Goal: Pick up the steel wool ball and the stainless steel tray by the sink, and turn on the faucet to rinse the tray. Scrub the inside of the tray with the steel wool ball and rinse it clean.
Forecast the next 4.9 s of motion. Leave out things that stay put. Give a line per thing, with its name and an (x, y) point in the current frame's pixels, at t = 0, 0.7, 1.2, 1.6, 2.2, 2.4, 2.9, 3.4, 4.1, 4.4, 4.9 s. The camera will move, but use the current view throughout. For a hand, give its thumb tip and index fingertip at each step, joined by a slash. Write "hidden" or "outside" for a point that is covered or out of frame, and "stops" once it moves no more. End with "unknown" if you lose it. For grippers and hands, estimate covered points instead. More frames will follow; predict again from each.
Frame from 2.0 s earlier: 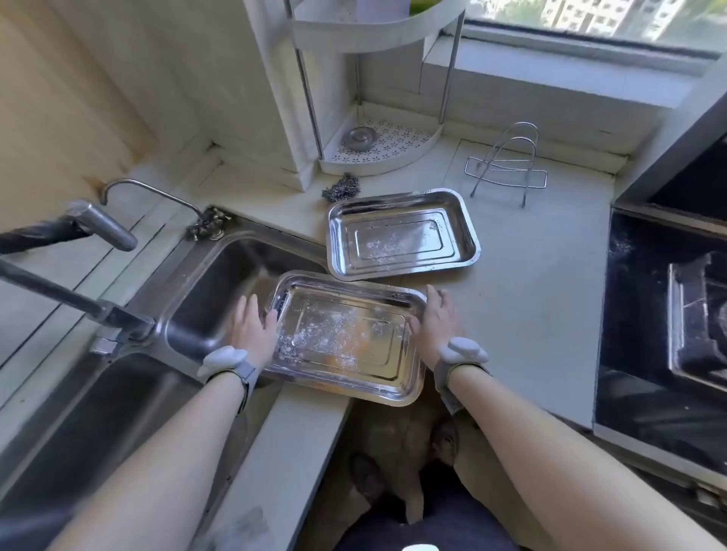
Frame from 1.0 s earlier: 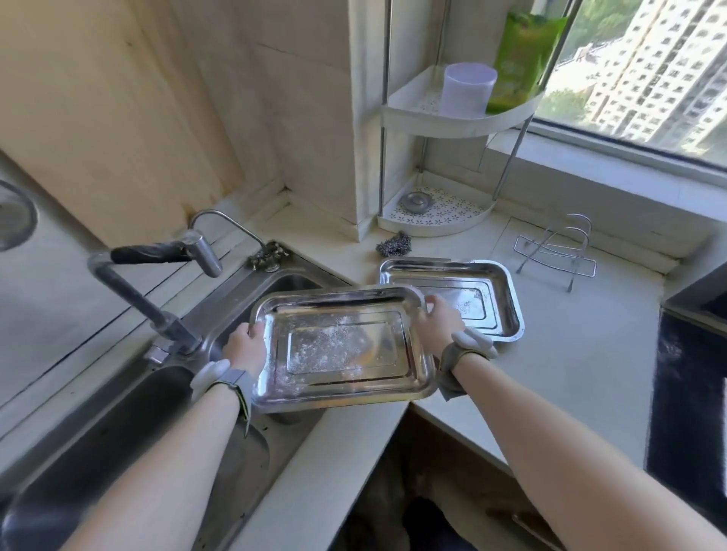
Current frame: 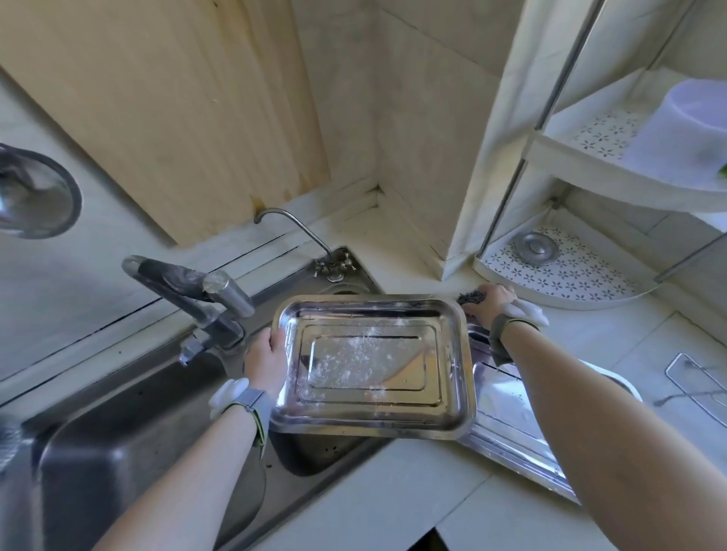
stainless steel tray: (371, 366) (326, 354) (330, 336) (340, 315) (349, 293) (350, 292) (359, 285) (361, 283) (341, 354) (294, 371) (272, 393)
steel wool ball: (470, 299) (426, 308) (420, 307) (421, 287) (424, 274) (424, 271) (434, 266) (437, 266) (420, 306) (368, 319) (283, 340)
metal faucet handle: (193, 345) (193, 345) (193, 345) (193, 345) (191, 346) (189, 346) (186, 348) (184, 349) (173, 356) stops
left hand: (278, 328)/(278, 351) (227, 335)/(234, 355) (235, 330)/(240, 336) (210, 365)/(203, 373) (187, 360)/(198, 372) (184, 361)/(194, 375) (176, 366)/(190, 377) (173, 368)/(187, 379) (240, 344)/(261, 370) (191, 352)/(212, 381) (176, 364)/(207, 391)
right hand: (461, 307)/(476, 299) (418, 302)/(419, 299) (411, 318)/(410, 307) (415, 292)/(414, 281) (423, 280)/(420, 265) (423, 279)/(421, 262) (434, 274)/(430, 261) (437, 274)/(433, 257) (419, 326)/(417, 321) (398, 295)/(398, 302) (294, 347)/(300, 334)

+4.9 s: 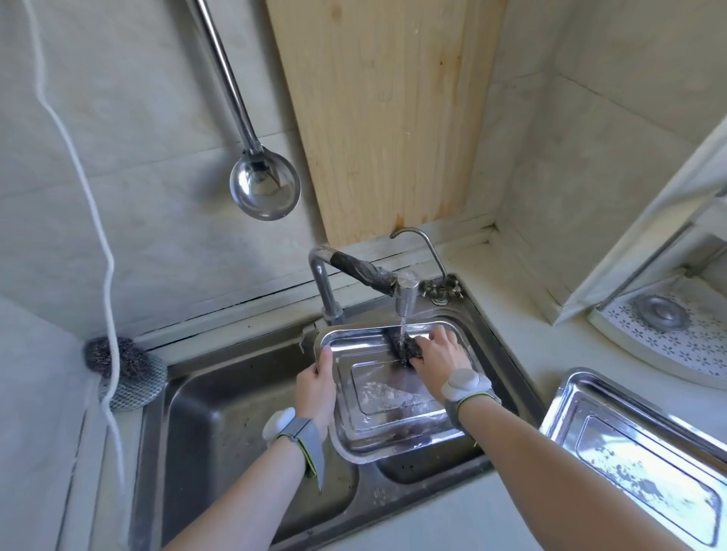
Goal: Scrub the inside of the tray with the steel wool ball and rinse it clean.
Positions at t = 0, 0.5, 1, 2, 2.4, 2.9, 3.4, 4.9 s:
steel wool ball: (406, 347) (377, 345) (376, 351) (372, 352) (436, 355) (405, 346) (344, 378) (346, 372)
left hand: (325, 344)/(340, 375) (328, 336)/(328, 379) (322, 342)/(320, 384) (324, 344)/(319, 389) (324, 346)/(318, 387) (325, 338)/(322, 382) (319, 340)/(321, 386) (323, 346)/(322, 396)
right hand: (416, 355)/(419, 345) (377, 347)/(374, 330) (384, 350)/(373, 337) (378, 359)/(354, 347) (442, 343)/(437, 329) (409, 342)/(410, 329) (342, 371)/(327, 361) (343, 370)/(337, 352)

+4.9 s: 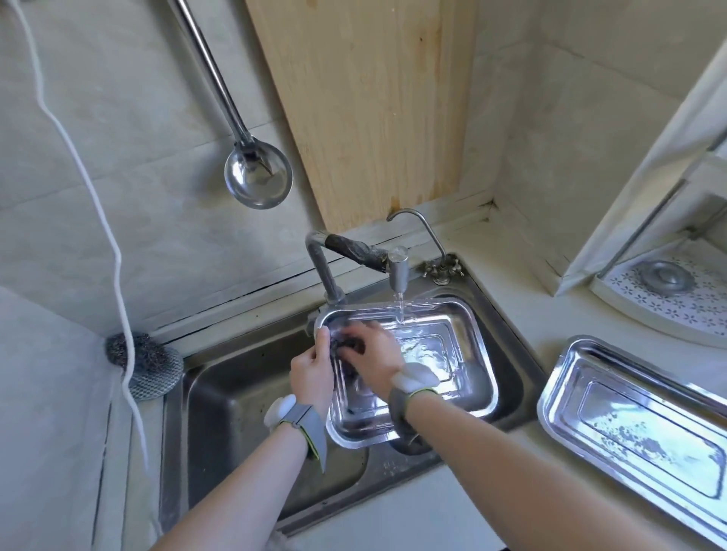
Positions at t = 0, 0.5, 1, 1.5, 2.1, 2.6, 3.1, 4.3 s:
stainless steel tray: (409, 366) (402, 349) (386, 347) (383, 344) (381, 341) (392, 350) (399, 351) (408, 370)
steel wool ball: (350, 350) (346, 369) (391, 355) (420, 337) (349, 381) (417, 306) (380, 327) (358, 350)
left hand: (325, 325)/(327, 372) (315, 317)/(319, 361) (308, 312)/(311, 357) (305, 312)/(311, 356) (309, 306)/(307, 349) (323, 315)/(322, 359) (335, 310)/(334, 354) (332, 327)/(335, 372)
right hand: (346, 348)/(340, 331) (340, 372)/(331, 361) (395, 361)/(386, 350) (433, 344)/(423, 330) (375, 391)/(353, 386) (424, 292)/(425, 286) (375, 320)/(376, 310) (354, 340)/(357, 326)

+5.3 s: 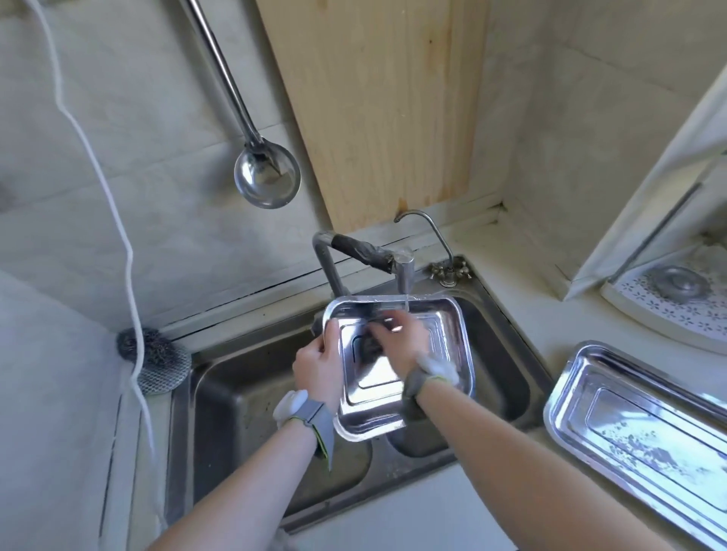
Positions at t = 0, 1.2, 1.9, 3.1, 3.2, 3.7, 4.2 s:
stainless steel tray: (395, 364) (391, 356) (389, 356) (402, 363) (400, 355) (398, 360) (415, 371)
steel wool ball: (373, 335) (431, 334) (370, 379) (390, 329) (352, 376) (354, 387) (406, 314)
left hand: (333, 319)/(328, 366) (322, 315)/(324, 358) (319, 315)/(322, 360) (337, 319)/(335, 363) (328, 311)/(331, 354) (331, 316)/(336, 359) (379, 327)/(376, 352)
right hand: (370, 326)/(372, 320) (437, 339)/(432, 330) (380, 393)/(373, 377) (386, 319)/(389, 311) (345, 381)/(339, 372) (350, 395)/(343, 384) (408, 321)/(408, 305)

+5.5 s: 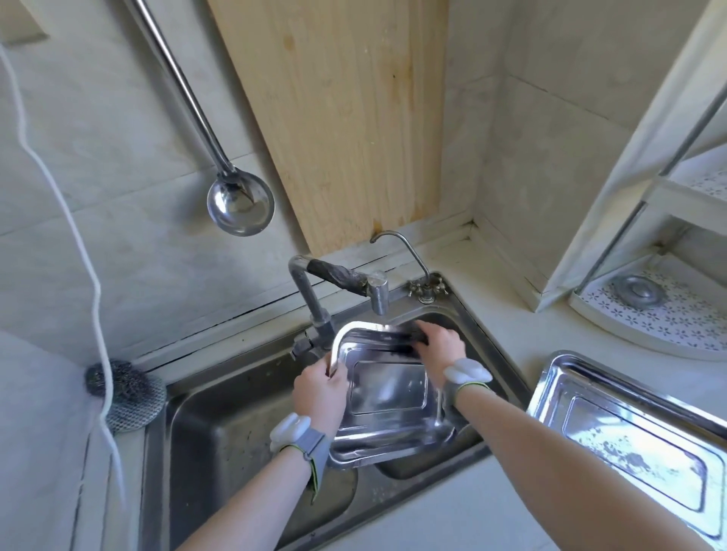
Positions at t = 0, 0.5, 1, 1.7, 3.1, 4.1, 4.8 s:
stainless steel tray: (391, 392) (392, 394) (390, 388) (390, 386) (409, 388) (403, 380) (396, 378)
steel wool ball: (415, 336) (384, 336) (396, 329) (387, 329) (382, 324) (436, 321) (401, 328)
left hand: (338, 361)/(339, 388) (348, 356)/(350, 378) (332, 362)/(329, 388) (327, 358)/(321, 379) (361, 348)/(371, 341) (369, 362)/(372, 345) (349, 352)/(354, 355)
right hand: (418, 341)/(409, 328) (389, 337)/(384, 323) (404, 335)/(392, 319) (390, 333)/(384, 312) (404, 328)/(382, 292) (430, 319)/(433, 318) (419, 343)/(408, 323)

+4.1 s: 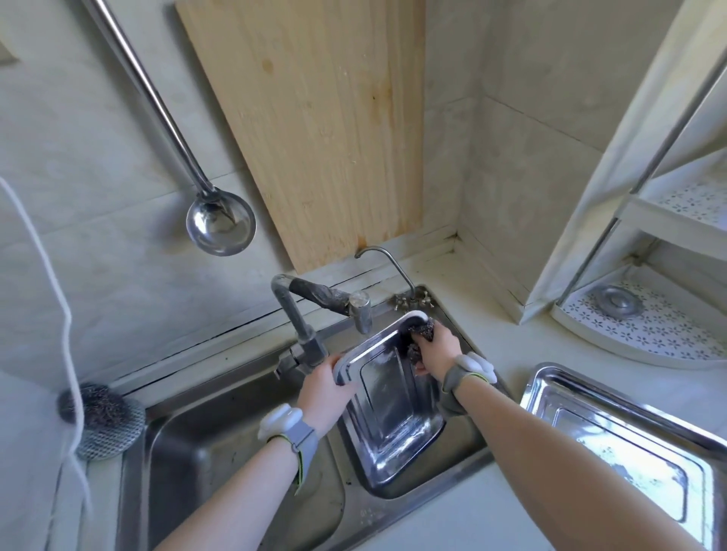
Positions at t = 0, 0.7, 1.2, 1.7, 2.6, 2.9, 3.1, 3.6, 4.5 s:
stainless steel tray: (389, 398) (382, 396) (386, 403) (373, 381) (411, 406) (403, 404) (401, 407) (388, 401) (387, 379)
steel wool ball: (420, 336) (386, 343) (371, 345) (439, 376) (369, 349) (362, 348) (381, 333) (411, 337) (452, 349)
left hand: (353, 381)/(356, 363) (333, 371)/(339, 373) (341, 375)/(343, 379) (312, 376)/(317, 384) (356, 359)/(363, 356) (350, 359)/(357, 358) (346, 360)/(351, 365) (336, 377)/(341, 373) (329, 351)/(330, 371)
right hand: (415, 334)/(418, 333) (405, 358)/(394, 338) (388, 358)/(374, 327) (433, 367)/(437, 374) (401, 358)/(375, 337) (396, 357)/(360, 325) (409, 340)/(386, 304) (402, 331)/(405, 333) (448, 343)/(461, 345)

